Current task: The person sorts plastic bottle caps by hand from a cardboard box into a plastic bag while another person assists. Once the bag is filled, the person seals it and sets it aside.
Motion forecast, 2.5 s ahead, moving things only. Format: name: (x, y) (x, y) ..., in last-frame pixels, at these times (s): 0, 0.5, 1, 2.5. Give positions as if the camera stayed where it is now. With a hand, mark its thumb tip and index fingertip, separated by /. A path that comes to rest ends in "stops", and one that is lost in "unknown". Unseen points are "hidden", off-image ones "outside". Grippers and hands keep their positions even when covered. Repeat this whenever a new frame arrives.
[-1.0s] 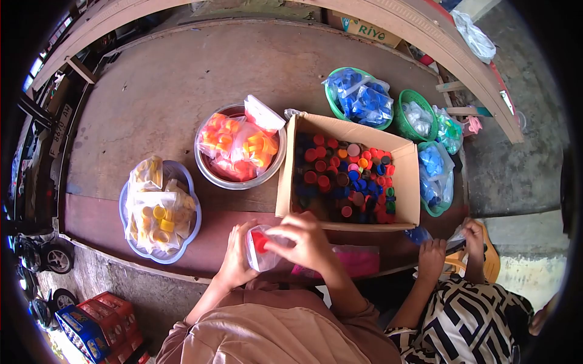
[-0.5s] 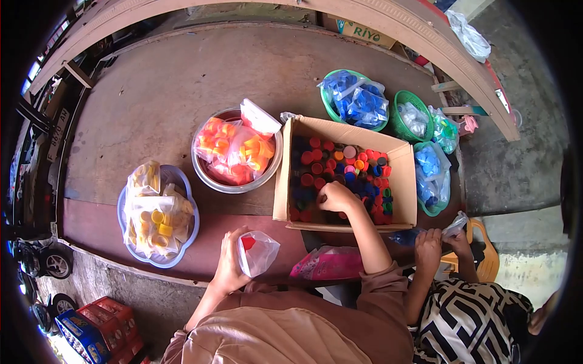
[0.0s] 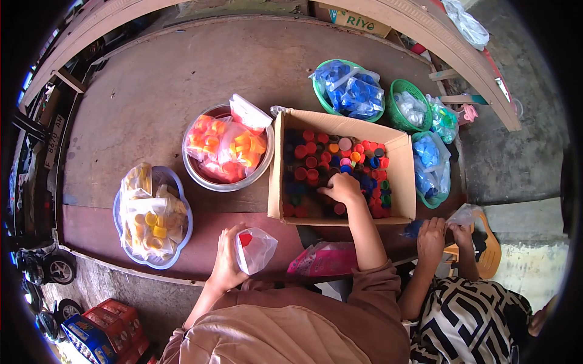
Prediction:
left hand: (254, 264)/(239, 226) (250, 268)/(233, 231) (249, 271)/(233, 236) (255, 271)/(238, 236)
right hand: (320, 193)/(332, 191) (329, 194)/(330, 189) (317, 185)/(318, 183) (366, 206)/(379, 195)

